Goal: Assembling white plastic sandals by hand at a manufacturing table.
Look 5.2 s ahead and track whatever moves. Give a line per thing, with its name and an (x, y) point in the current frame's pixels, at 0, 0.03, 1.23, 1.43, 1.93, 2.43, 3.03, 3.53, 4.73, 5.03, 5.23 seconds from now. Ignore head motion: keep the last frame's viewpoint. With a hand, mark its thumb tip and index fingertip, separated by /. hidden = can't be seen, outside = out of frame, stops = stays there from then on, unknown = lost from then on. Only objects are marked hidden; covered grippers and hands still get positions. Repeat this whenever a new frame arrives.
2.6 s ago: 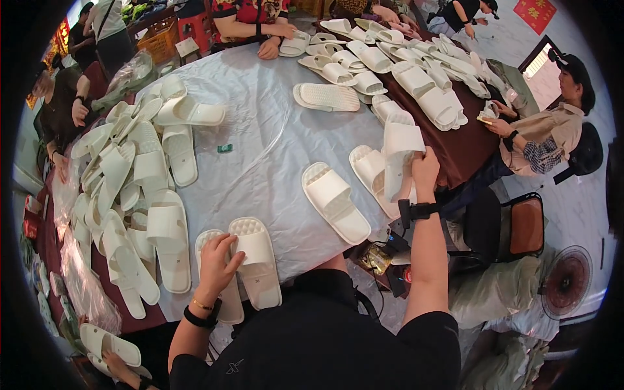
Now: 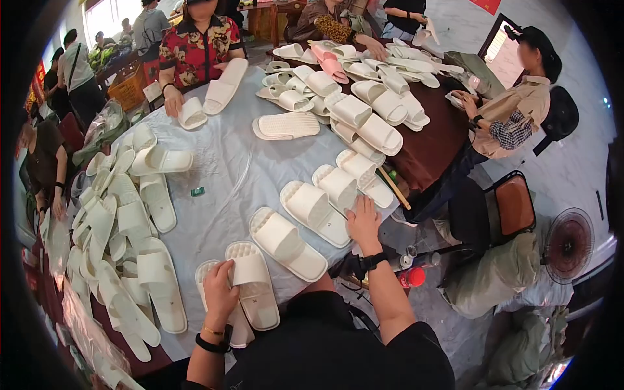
white slide sandal, left foot: (224, 303) (224, 303) (223, 306) (229, 297) (233, 294) stops
white slide sandal, right foot: (253, 285) (253, 285) (253, 285) (253, 285) (253, 285) (257, 274) stops
white slide sandal: (288, 244) (288, 244) (291, 229) (291, 223) (294, 228) stops
thin clear plastic tie: hidden hidden hidden hidden hidden hidden hidden (211, 231) (243, 223) stops
left hand: (235, 286)/(231, 264) (235, 286)/(231, 264) (234, 292)/(226, 277) (240, 278)/(231, 265) (209, 243)/(203, 234) (199, 235)/(197, 235) (188, 230)/(185, 232) (207, 239)/(203, 239) (205, 225)/(202, 222) (204, 223)/(205, 224) (205, 222)/(208, 222)
right hand: (352, 211)/(366, 193) (350, 212)/(364, 195) (300, 256)/(305, 229) (305, 246)/(310, 221) (300, 277)/(297, 265) (284, 288)/(280, 280) (276, 270)/(271, 264) (220, 235)/(215, 226) (248, 218)/(243, 218) (255, 217)/(251, 217) (290, 192)/(285, 194)

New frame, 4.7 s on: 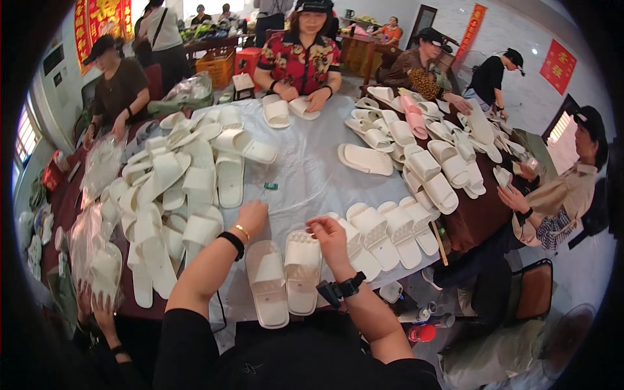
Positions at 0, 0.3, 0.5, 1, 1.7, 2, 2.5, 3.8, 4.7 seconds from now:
white slide sandal, left foot: (267, 283) (267, 283) (267, 283) (267, 283) (267, 283) (267, 283) (267, 283) (279, 280) (296, 264)
white slide sandal, right foot: (302, 271) (302, 271) (302, 271) (302, 271) (302, 271) (302, 271) (302, 271) (313, 269) (340, 259)
thin clear plastic tie: (308, 228) (313, 231) (311, 231) (305, 231) (294, 230) (306, 232) (345, 245) (300, 279) (323, 282)
left hand: (265, 218)/(263, 214) (265, 216)/(266, 217) (267, 215)/(268, 216) (276, 211)/(277, 212) (285, 223)/(286, 219) (303, 227)/(309, 218) (285, 208)/(285, 206) (273, 280)/(265, 262) (305, 295)/(302, 303)
right hand: (314, 225)/(309, 224) (321, 226)/(317, 226) (359, 216)/(354, 216) (428, 201)/(422, 197) (313, 225)/(306, 225) (321, 228)/(313, 228) (362, 238)/(357, 237) (312, 279)/(309, 279) (344, 260)/(341, 259)

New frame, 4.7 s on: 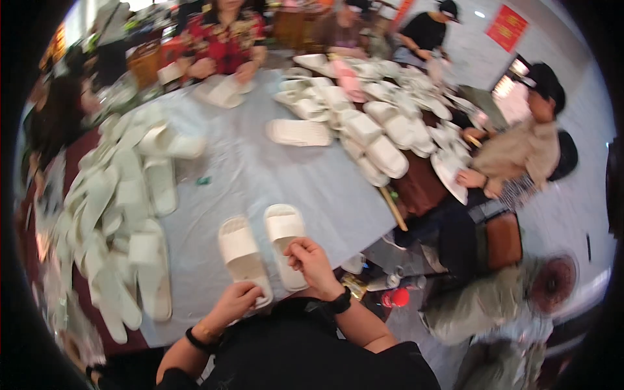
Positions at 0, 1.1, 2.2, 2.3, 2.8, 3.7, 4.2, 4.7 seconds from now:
thin clear plastic tie: (276, 273) (278, 301) (281, 281) (272, 261) (265, 249) (264, 240) (258, 222) (259, 221)
left hand: (261, 291)/(261, 299) (263, 318)/(259, 315) (266, 299)/(263, 297) (257, 282)/(256, 280) (216, 241)/(215, 244) (243, 218)/(242, 216) (253, 225)/(252, 224) (253, 225)/(252, 223)
right hand: (292, 246)/(288, 245) (293, 296)/(292, 293) (297, 273)/(295, 270) (292, 260)/(288, 253) (308, 228)/(306, 224) (273, 205)/(272, 204) (264, 216)/(260, 215) (266, 215)/(262, 215)

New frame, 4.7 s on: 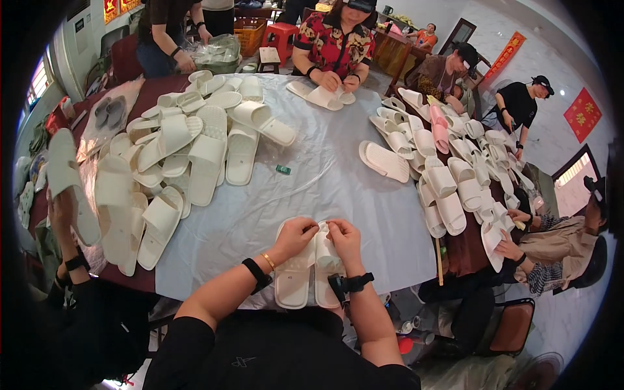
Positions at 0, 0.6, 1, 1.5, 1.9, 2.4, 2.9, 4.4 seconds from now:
white slide sandal, left foot: (293, 265) (293, 265) (293, 265) (293, 265) (293, 265) (293, 265) (294, 264) (133, 161)
white slide sandal, right foot: (329, 263) (329, 263) (329, 263) (329, 263) (329, 263) (329, 263) (333, 262) (143, 193)
left hand: (317, 229)/(315, 227) (317, 230)/(316, 229) (317, 232)/(316, 231) (317, 232)/(316, 230) (323, 234)/(320, 229) (325, 236)/(320, 233) (314, 269)/(304, 260) (209, 257)/(208, 246)
right hand: (331, 224)/(327, 223) (329, 226)/(326, 225) (325, 230)/(324, 228) (322, 230)/(321, 229) (327, 229)/(326, 229) (329, 230)/(329, 231) (359, 233)/(360, 229) (452, 222)/(463, 230)

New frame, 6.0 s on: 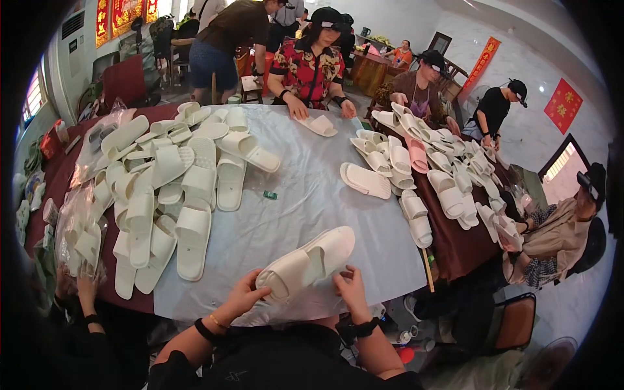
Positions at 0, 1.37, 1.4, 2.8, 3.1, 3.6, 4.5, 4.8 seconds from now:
white slide sandal, left foot: (295, 272) (265, 290) (264, 290) (276, 284) stops
white slide sandal, right foot: (322, 255) (310, 279) (310, 280) (316, 280) stops
left hand: (270, 289)/(271, 274) (271, 253)/(263, 235) (273, 256)/(265, 237) (263, 241)/(253, 224) (282, 254)/(283, 233) (298, 272)/(299, 272) (273, 252)/(271, 246) (276, 232)/(276, 231)
right hand: (329, 279)/(337, 272) (323, 251)/(329, 236) (326, 246)/(332, 234) (393, 242)/(392, 238) (390, 252)/(386, 252) (379, 254)/(374, 252) (345, 275)/(344, 272) (340, 273)/(339, 271)

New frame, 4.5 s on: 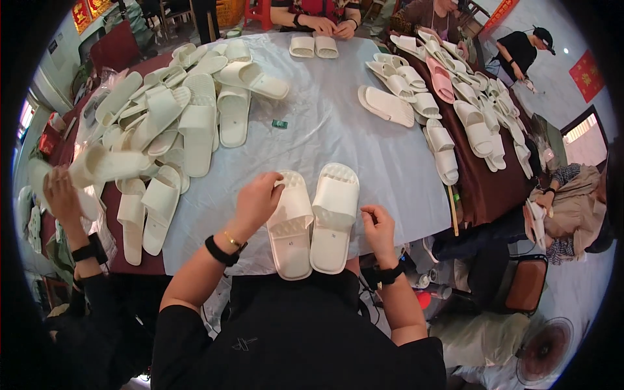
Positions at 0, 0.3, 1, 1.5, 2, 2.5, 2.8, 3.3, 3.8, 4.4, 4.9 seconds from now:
thin clear plastic tie: hidden (297, 150) (329, 212) (316, 259) (305, 269) (313, 215) (316, 207) (316, 210) (316, 176) stops
left hand: (285, 190)/(282, 183) (288, 166)/(287, 165) (309, 221)/(311, 219) (292, 272)/(296, 266) (281, 277)/(282, 272) (273, 220)/(273, 214) (265, 180)/(264, 191) (267, 187)/(265, 188) (302, 161)/(304, 162) (312, 179)/(312, 177) (313, 183)/(313, 181)
right hand: (366, 213)/(364, 210) (360, 211)/(359, 208) (343, 214)/(343, 201) (335, 261)/(333, 253) (325, 272)/(325, 266) (359, 226)/(357, 218) (366, 184)/(370, 190) (357, 175)/(362, 179) (335, 171)/(335, 172) (324, 181)/(324, 178) (321, 184)/(322, 180)

